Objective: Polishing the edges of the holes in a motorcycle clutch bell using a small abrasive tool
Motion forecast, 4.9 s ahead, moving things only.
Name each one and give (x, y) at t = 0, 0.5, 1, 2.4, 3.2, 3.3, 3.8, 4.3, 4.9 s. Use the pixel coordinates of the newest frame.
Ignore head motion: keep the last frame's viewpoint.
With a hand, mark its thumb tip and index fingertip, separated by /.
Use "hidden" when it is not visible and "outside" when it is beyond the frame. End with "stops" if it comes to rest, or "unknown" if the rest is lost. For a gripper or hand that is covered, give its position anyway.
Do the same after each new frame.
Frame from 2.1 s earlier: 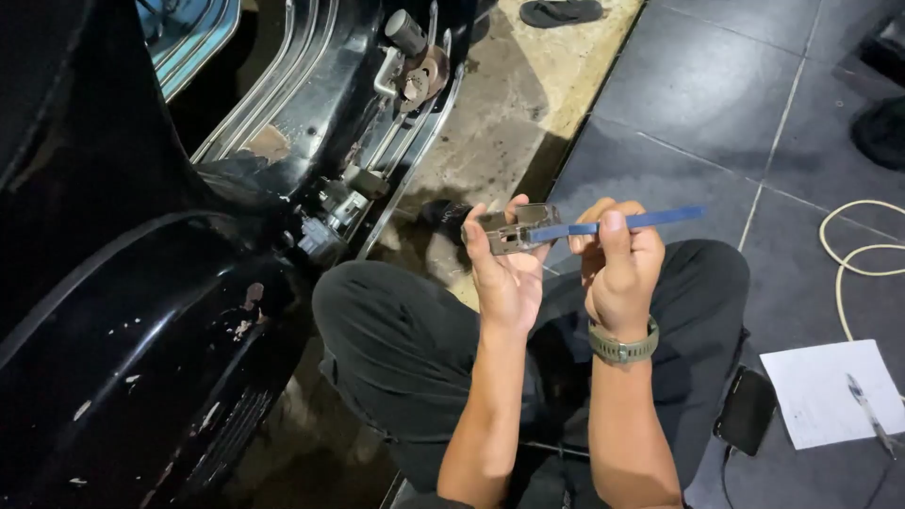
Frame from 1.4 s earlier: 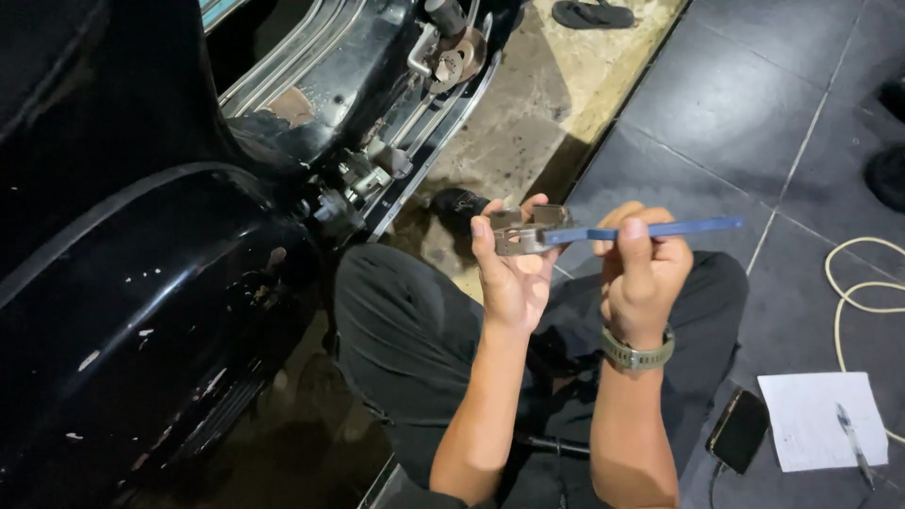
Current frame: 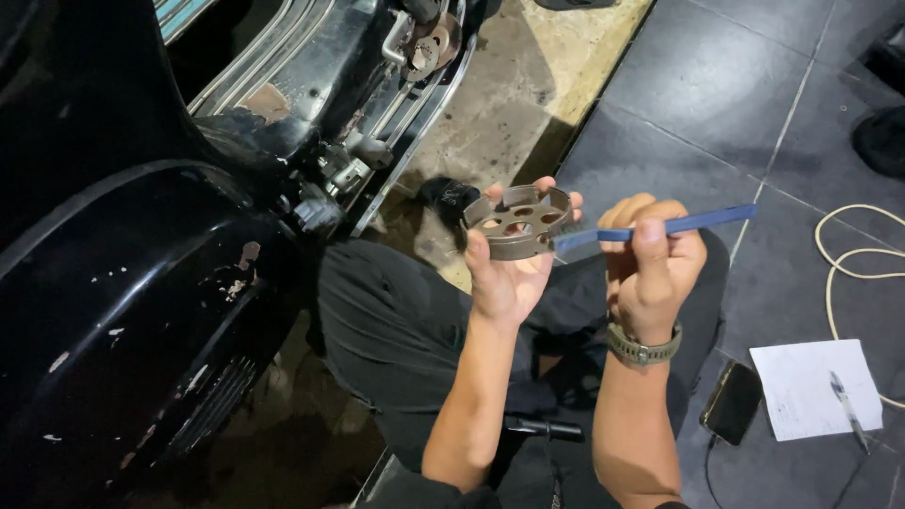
metal clutch bell with holes: (518, 221) (515, 219) (517, 215) (501, 208) stops
small blue-handled brush: (653, 229) (650, 226) (694, 223) (584, 219) (549, 230) (561, 225) (558, 230) (550, 242) (555, 236)
left hand: (463, 231)/(496, 189) (452, 219)/(510, 182) (451, 212)/(513, 180) (435, 207)/(484, 178) (431, 215)/(467, 182) stops
right hand: (647, 216)/(634, 240) (642, 216)/(629, 236) (677, 207)/(684, 203) (587, 213)/(581, 199) (553, 236)/(547, 221) (563, 229)/(558, 213) (559, 237)/(556, 220) (550, 243)/(545, 228) (561, 240)/(554, 226)

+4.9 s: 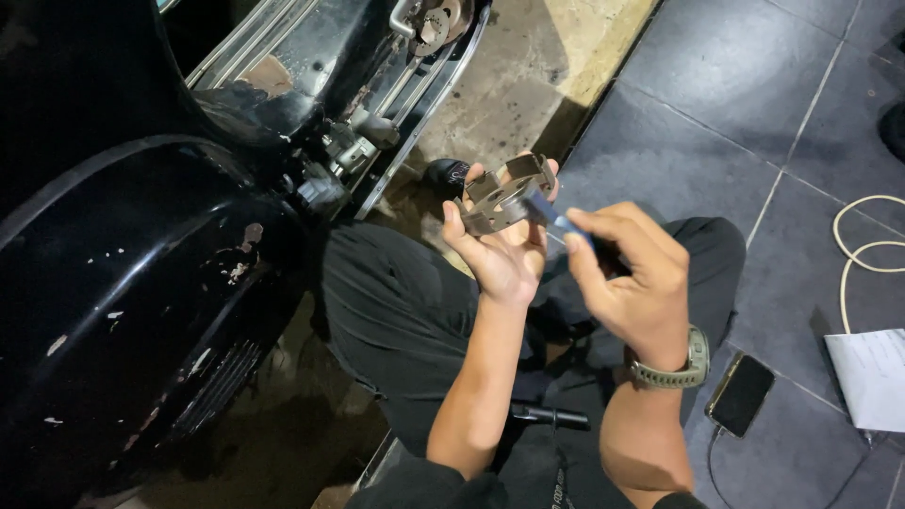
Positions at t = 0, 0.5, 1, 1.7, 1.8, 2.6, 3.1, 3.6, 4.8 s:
metal clutch bell with holes: (506, 195) (508, 194) (513, 194) (507, 195) (508, 194) (509, 197) (504, 199) (507, 205) (527, 200)
small blue-handled brush: (568, 229) (584, 223) (567, 237) (580, 229) (570, 236) (579, 232) (554, 240) (566, 236) (606, 222)
left hand: (442, 202)/(478, 167) (444, 201)/(483, 168) (447, 203)/(488, 169) (438, 199)/(487, 166) (438, 200)/(489, 166) (436, 198)/(494, 163) (437, 198)/(506, 163) (436, 198)/(514, 164) (496, 225)/(507, 164)
right hand: (574, 234)/(568, 219) (586, 226)/(581, 211) (572, 241)/(567, 225) (585, 230)/(581, 216) (572, 238)/(568, 224) (584, 235)/(576, 221) (559, 244)/(553, 232) (572, 236)/(566, 227) (614, 226)/(607, 215)

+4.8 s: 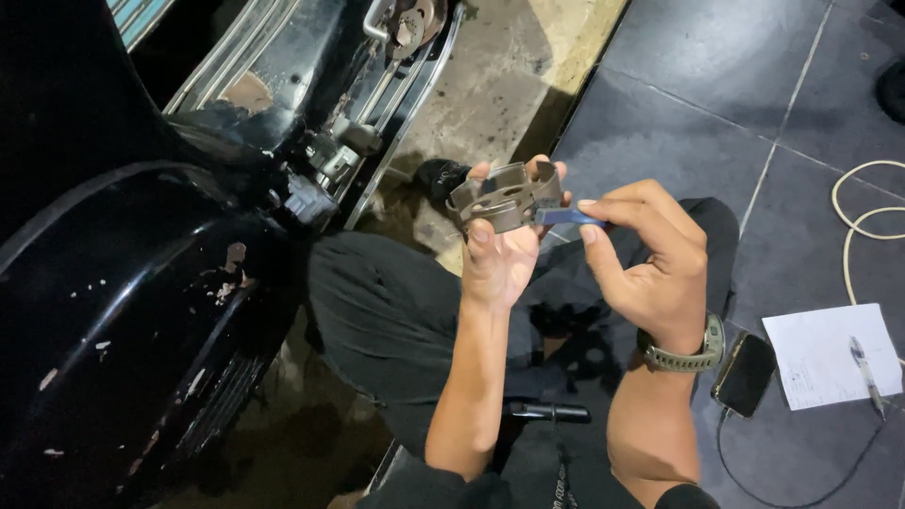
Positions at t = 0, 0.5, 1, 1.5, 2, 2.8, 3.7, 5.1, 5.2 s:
metal clutch bell with holes: (505, 198) (512, 200) (518, 198) (539, 200) (548, 202) (537, 196) (530, 195) stops
small blue-handled brush: (580, 215) (579, 217) (581, 221) (586, 226) (622, 208) (598, 212) (594, 206) (637, 192) (638, 195)
left hand: (475, 226)/(483, 164) (470, 215)/(471, 169) (509, 220)/(488, 166) (516, 210)/(513, 164) (508, 207)/(528, 168) (492, 205)/(520, 157) (484, 209)/(500, 162) (499, 213)/(486, 164) (508, 218)/(483, 160)
right hand: (589, 218)/(580, 208) (583, 216)/(577, 203) (579, 220)/(570, 205) (596, 222)/(581, 213) (632, 209)/(621, 198) (616, 211)/(600, 201) (608, 205)/(591, 193) (613, 200)/(596, 193) (616, 201)/(595, 194)

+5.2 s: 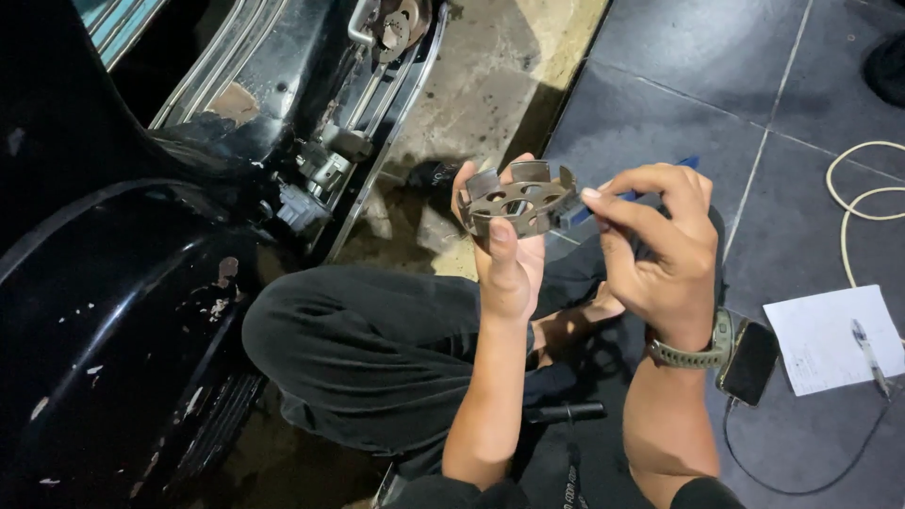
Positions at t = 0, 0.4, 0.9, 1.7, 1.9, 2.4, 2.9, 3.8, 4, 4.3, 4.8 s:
metal clutch bell with holes: (516, 201) (515, 210) (515, 214) (517, 217) (518, 216) (515, 215) (518, 211) (521, 219) (531, 216) (542, 213) (568, 211)
small blue-handled brush: (625, 195) (623, 204) (621, 201) (626, 203) (626, 201) (625, 198) (617, 211) (632, 209) (636, 206) (624, 216) (647, 209)
left hand: (497, 224)/(469, 166) (522, 253)/(453, 168) (533, 258)/(449, 171) (543, 272)/(451, 173) (543, 267)/(451, 174) (533, 259)/(454, 171) (526, 250)/(460, 167) (549, 276)/(462, 180) (562, 272)/(481, 179) (529, 248)/(494, 180) (540, 253)/(520, 195)
right hand: (604, 202)/(582, 197) (602, 220)/(587, 217) (614, 213)/(599, 210) (611, 220)/(597, 217) (613, 217)/(601, 212) (616, 213)/(600, 208) (615, 212)/(600, 209) (619, 237)/(610, 217) (628, 229)/(619, 212) (639, 229)/(628, 200) (651, 220)/(651, 198)

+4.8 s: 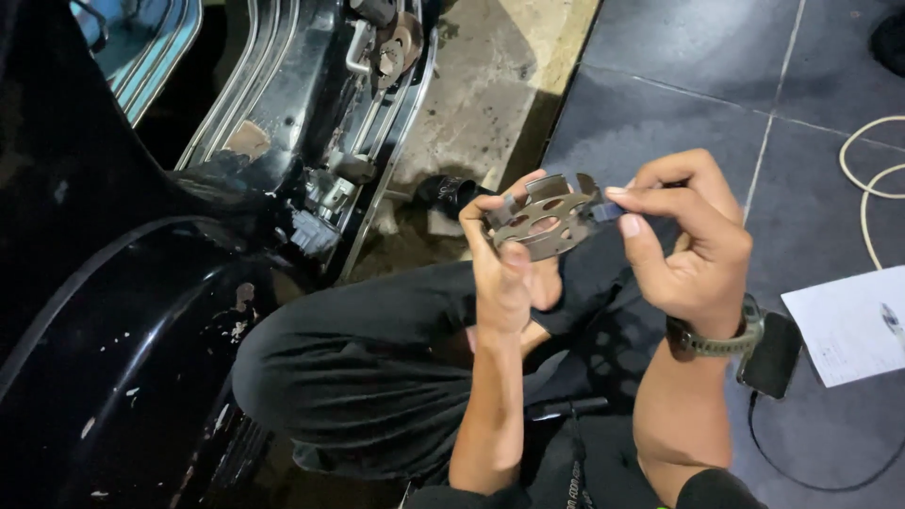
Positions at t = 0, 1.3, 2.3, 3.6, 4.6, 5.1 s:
metal clutch bell with holes: (543, 218) (531, 230) (528, 239) (514, 240) (527, 237) (518, 238)
small blue-handled brush: (617, 209) (575, 196) (608, 198) (605, 199) (590, 205) (568, 219)
left hand: (515, 261)/(500, 206) (476, 232)/(515, 173) (474, 250)/(508, 177) (450, 248)/(507, 178) (480, 246)/(518, 180) (469, 236)/(518, 176)
right hand: (622, 220)/(619, 198) (574, 202)/(565, 188) (571, 204)/(560, 195) (571, 206)/(556, 198) (553, 213)/(541, 205) (528, 231)/(514, 225)

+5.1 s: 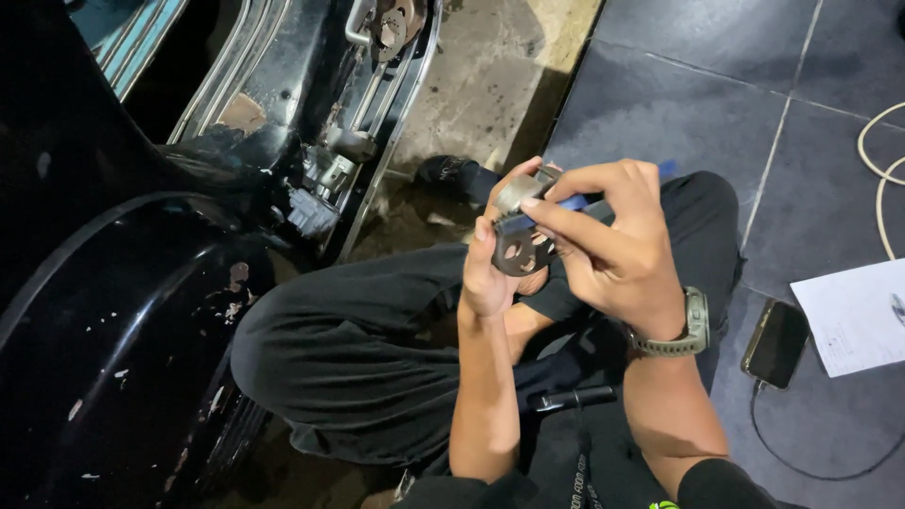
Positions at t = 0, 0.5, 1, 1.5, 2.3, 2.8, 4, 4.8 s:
metal clutch bell with holes: (526, 222) (528, 222) (526, 225) (514, 222) (491, 196) (484, 194) (499, 195) (485, 198)
small blue-handled brush: (583, 202) (638, 169) (626, 176) (623, 178) (589, 214) (596, 211) (550, 218) (565, 234)
left hand: (476, 218)/(529, 157) (458, 211)/(532, 157) (447, 206)/(529, 153) (433, 202)/(507, 150) (418, 206)/(464, 142) (416, 211)/(445, 147) (446, 220)/(449, 149) (435, 226)/(436, 152)
right hand: (539, 214)/(525, 208) (599, 170)/(588, 160) (593, 173)/(580, 166) (585, 182)/(574, 174) (589, 219)/(566, 199) (573, 234)/(552, 216) (560, 230)/(549, 211) (557, 244)/(545, 227)

